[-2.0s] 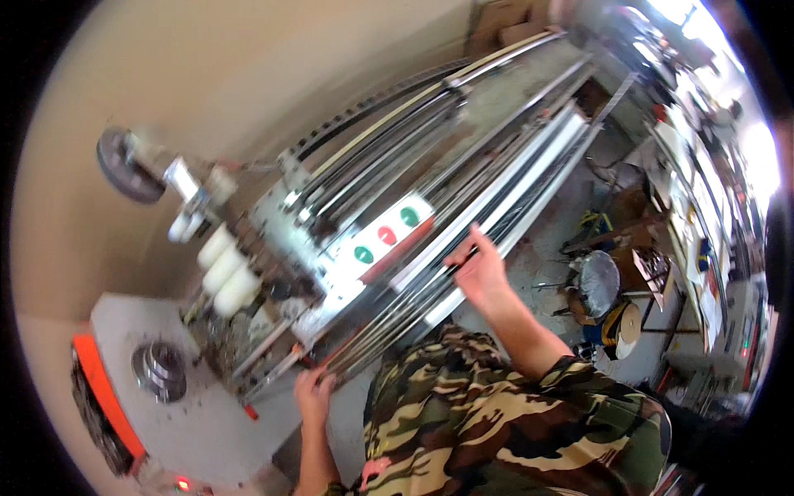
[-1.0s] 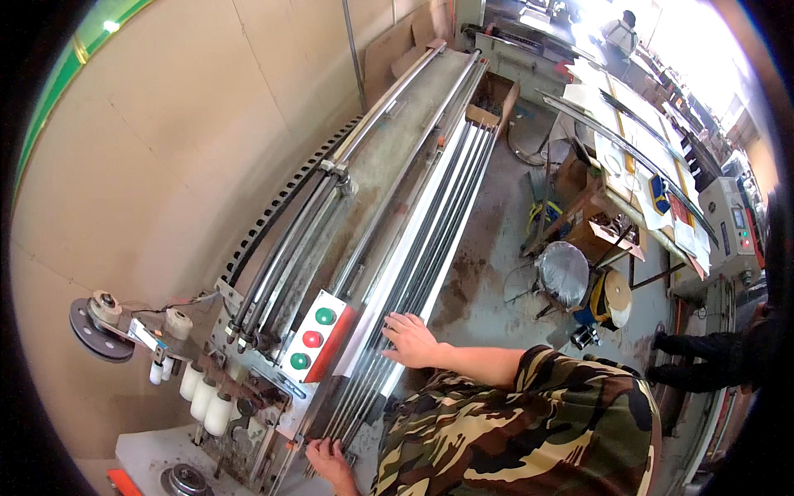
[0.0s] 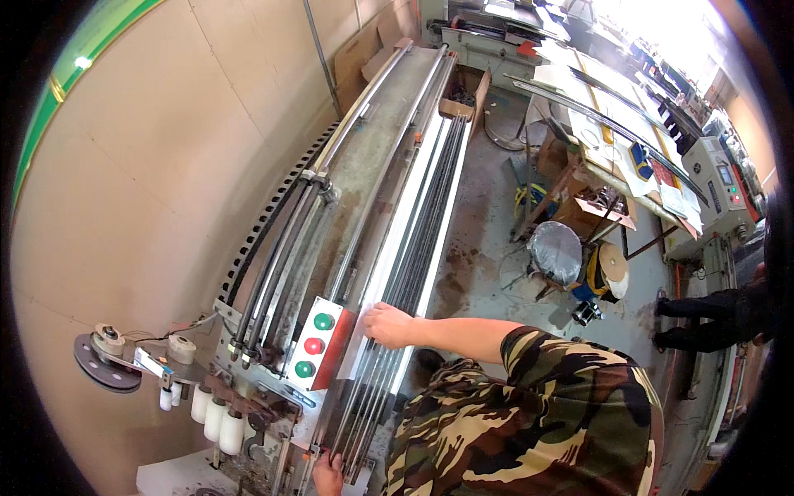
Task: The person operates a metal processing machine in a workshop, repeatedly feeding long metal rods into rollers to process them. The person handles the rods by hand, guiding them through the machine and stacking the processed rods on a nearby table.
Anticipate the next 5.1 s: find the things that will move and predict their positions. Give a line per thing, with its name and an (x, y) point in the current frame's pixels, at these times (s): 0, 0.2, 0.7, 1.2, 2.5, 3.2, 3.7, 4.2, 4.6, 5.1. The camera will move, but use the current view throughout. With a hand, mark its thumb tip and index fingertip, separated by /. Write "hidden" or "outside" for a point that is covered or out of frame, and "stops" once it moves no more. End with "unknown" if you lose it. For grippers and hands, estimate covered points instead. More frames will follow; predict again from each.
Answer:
long dark metal rod: (376, 320) (374, 321) (380, 365) (336, 405) (244, 346) (254, 339) (252, 339) (253, 342) (247, 340) (254, 336)
left hand: (341, 456)/(331, 453) (337, 458)/(327, 454) (333, 479)/(324, 475) (223, 408)/(215, 406) (220, 425)/(214, 416) (223, 419)/(212, 410) (235, 421)/(215, 409) (227, 416)/(217, 410) (235, 426)/(227, 425) (241, 417)/(220, 413)
right hand: (380, 342)/(374, 336) (382, 349)/(370, 339) (379, 389)/(377, 373) (329, 430)/(332, 410) (240, 380)/(242, 369) (244, 381)/(244, 369) (244, 378)/(241, 367) (247, 382)/(240, 371) (239, 416)/(230, 411) (257, 423)/(246, 418)

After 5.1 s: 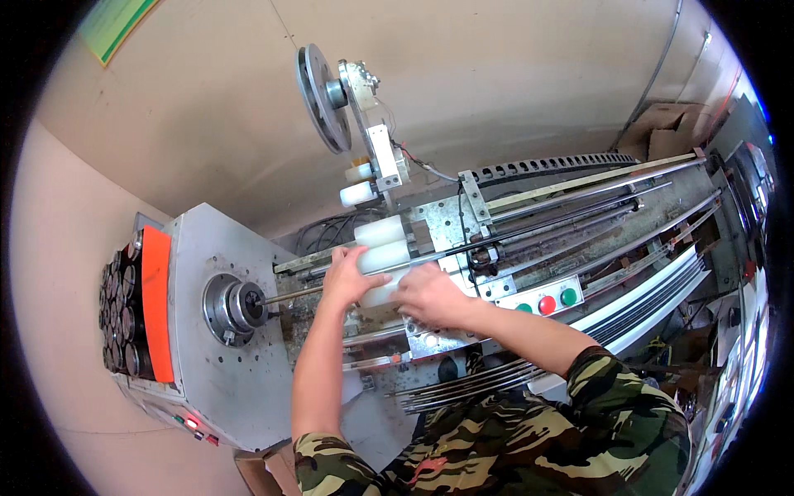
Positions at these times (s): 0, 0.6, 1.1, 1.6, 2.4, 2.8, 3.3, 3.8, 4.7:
long dark metal rod: (486, 241) (497, 242) (497, 248) (486, 247) (503, 244) (499, 245) (454, 251) (455, 253) (498, 241)
left hand: (385, 279)/(361, 252) (373, 272)/(381, 257) (379, 275)/(376, 264) (375, 274)/(372, 263) (386, 273)/(379, 256) (404, 299)/(392, 260) (391, 280)/(389, 261) (390, 287)/(388, 271) (379, 287)/(375, 267)
right hand: (407, 303)/(403, 290) (440, 258)/(441, 248) (441, 262)/(443, 251) (435, 258)/(439, 248) (442, 259)/(447, 250) (445, 256)/(450, 244) (430, 326)/(426, 310) (417, 328)/(425, 327) (432, 334)/(420, 307)

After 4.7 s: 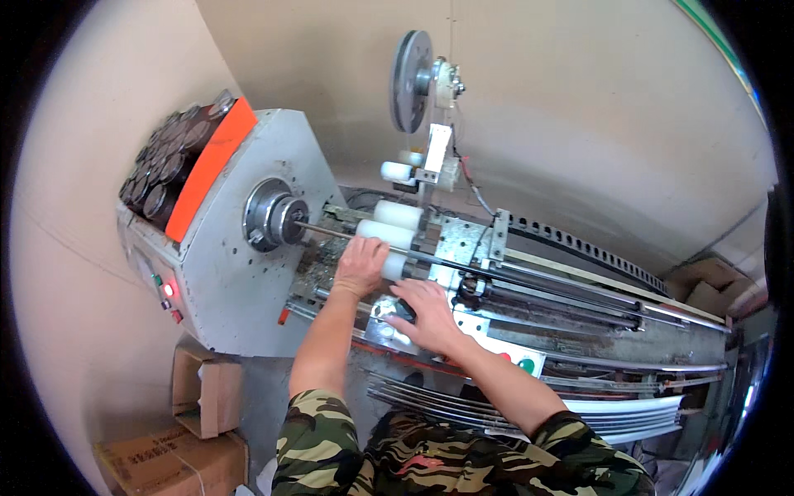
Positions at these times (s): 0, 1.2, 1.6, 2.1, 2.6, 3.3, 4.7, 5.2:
long dark metal rod: (490, 274) (452, 225) stops
small thin knife: hidden (431, 326) (436, 339) (442, 358) (448, 378) (409, 373) (318, 348) (306, 345)
left hand: (381, 263)/(387, 245) (328, 423)/(321, 420) (345, 379)/(345, 383) (329, 393)/(325, 395) (312, 351)/(307, 341) (301, 336)/(295, 338) (241, 308)/(242, 304) (244, 304)/(243, 299)
right hand: (395, 322)/(400, 294) (536, 300)/(565, 279) (450, 328)/(463, 307) (421, 321)/(430, 315) (436, 379)/(440, 376) (403, 376)/(410, 376) (314, 348)/(323, 355) (303, 343)/(310, 348)

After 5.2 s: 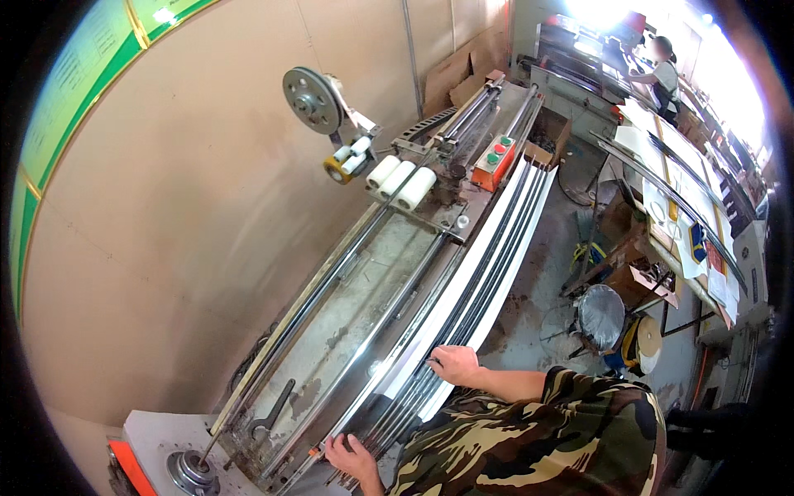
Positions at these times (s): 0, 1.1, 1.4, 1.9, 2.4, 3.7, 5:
small thin knife: (433, 360) (414, 373) (419, 372) (437, 368) (446, 361) (481, 314) (494, 206)
left hand: (349, 439)/(341, 440) (352, 436)/(348, 437) (354, 436)/(350, 438) (366, 439)/(360, 441) (369, 440)/(363, 441) (401, 416)/(392, 417) (456, 314)/(448, 320)
right hand: (429, 363)/(435, 360) (412, 375)/(418, 372) (417, 373)/(420, 370) (432, 370)/(436, 368) (442, 364)/(450, 361) (475, 319)/(483, 316) (495, 210)/(490, 216)

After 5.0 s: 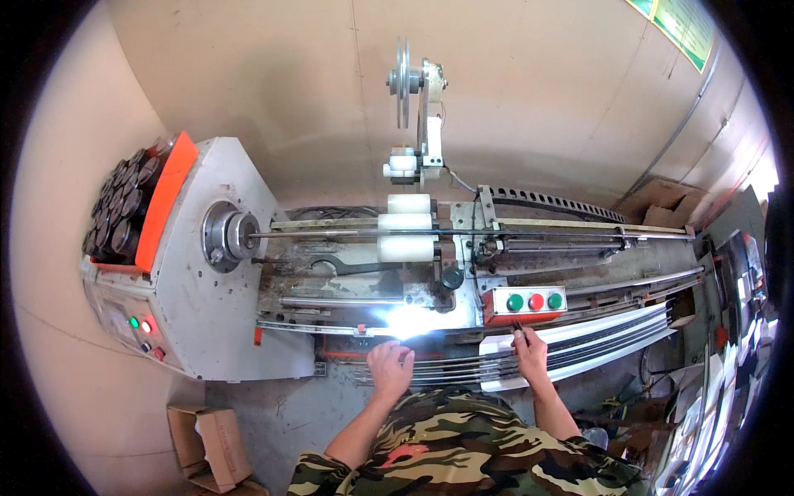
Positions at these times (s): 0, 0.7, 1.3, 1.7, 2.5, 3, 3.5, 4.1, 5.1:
long dark metal rod: (459, 232) (459, 232) (459, 232) (485, 240) (495, 269) (493, 271) (490, 272) (480, 273) (481, 285)
small thin knife: (521, 331) (498, 321) hidden hidden (445, 264) (450, 288) (454, 311) hidden hidden
left hand: (412, 355)/(405, 352) (384, 352)/(379, 351) (362, 281)/(337, 267) (396, 239)/(358, 196) (423, 286)/(396, 288) (425, 284)/(399, 288) (427, 284)/(404, 288) (425, 281)/(421, 279) (422, 297)/(418, 293)
right hand: (517, 334)/(514, 333) (497, 326)/(497, 325) (415, 306)/(417, 302) (409, 309)/(409, 305) (443, 255)/(453, 264) (420, 260)/(436, 262) (458, 307)/(455, 313) (430, 319)/(425, 316) (427, 307)/(434, 298)

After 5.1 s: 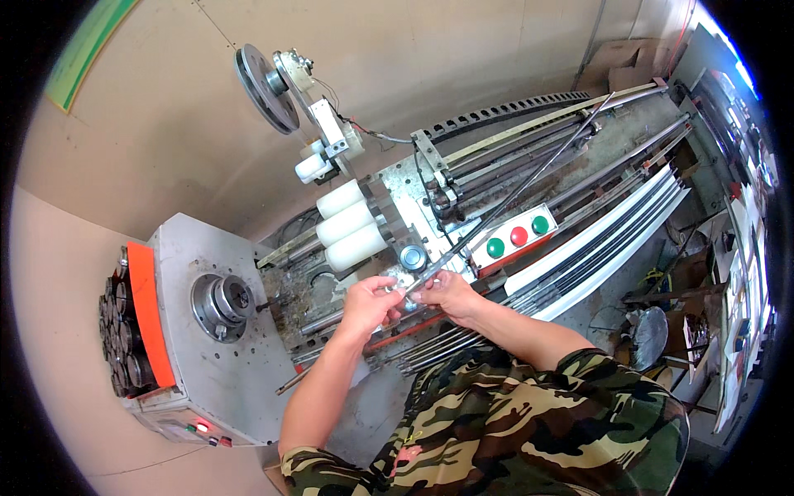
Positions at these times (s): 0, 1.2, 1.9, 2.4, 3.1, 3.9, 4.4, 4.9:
long dark metal rod: (462, 244) (457, 249) (457, 250) (458, 252) (453, 238) (455, 245) (492, 244) (559, 254)
small roll of clear tape: (411, 301) (428, 320) (426, 318) (426, 314) (416, 311) hidden hidden hidden
left hand: (402, 291)/(398, 286) (381, 326)/(383, 306) (384, 323)/(375, 316) (383, 328)/(380, 322) (368, 308)/(361, 303) (373, 306)/(366, 312) (403, 329)/(392, 319) (472, 308)/(471, 312)
right hand: (413, 298)/(416, 284) (412, 292)/(403, 310) (412, 287)/(408, 308) (415, 296)/(413, 313) (421, 317)/(423, 316) (432, 313)/(424, 290) (512, 198)/(511, 210) (591, 217)/(587, 224)

